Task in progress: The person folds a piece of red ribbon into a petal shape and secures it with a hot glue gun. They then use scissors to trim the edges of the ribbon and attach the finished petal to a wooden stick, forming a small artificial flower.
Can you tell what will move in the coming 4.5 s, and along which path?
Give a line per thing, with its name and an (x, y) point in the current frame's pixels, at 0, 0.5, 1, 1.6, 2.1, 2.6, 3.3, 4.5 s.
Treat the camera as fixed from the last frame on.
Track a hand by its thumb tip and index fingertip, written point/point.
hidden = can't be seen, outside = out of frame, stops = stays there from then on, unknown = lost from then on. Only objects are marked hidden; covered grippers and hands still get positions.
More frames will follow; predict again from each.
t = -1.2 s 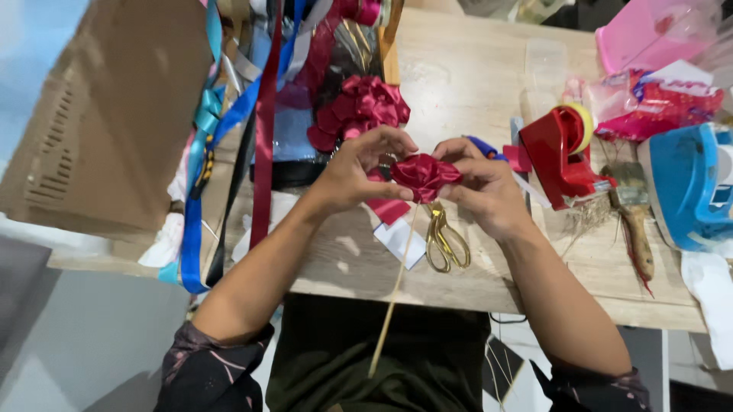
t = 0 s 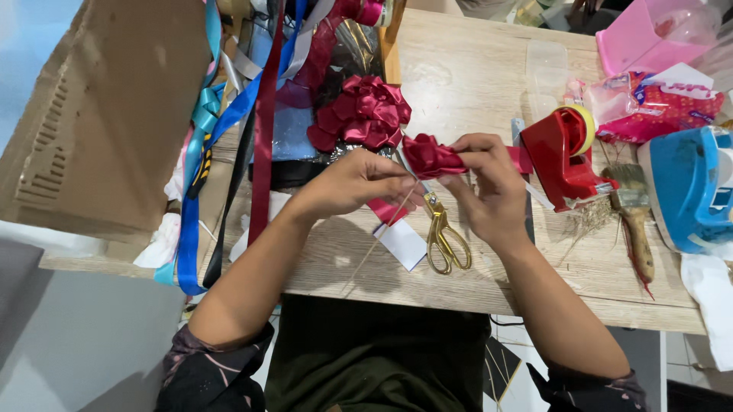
red ribbon flower on a wooden stick: (431, 159) (418, 133) (418, 128) (386, 195) (410, 229) (418, 208) (411, 177) (414, 208)
left hand: (417, 184)/(422, 191) (408, 148)/(412, 158) (411, 140)/(418, 146) (367, 165)/(381, 177) (430, 208)/(437, 189) (422, 159)/(450, 189) (414, 158)/(430, 146) (390, 137)/(441, 192)
right hand: (442, 176)/(448, 160) (442, 168)/(461, 144) (397, 211)/(381, 194) (434, 177)/(422, 171) (452, 160)/(442, 162) (462, 152)/(452, 134) (421, 185)/(418, 182) (437, 173)/(422, 168)

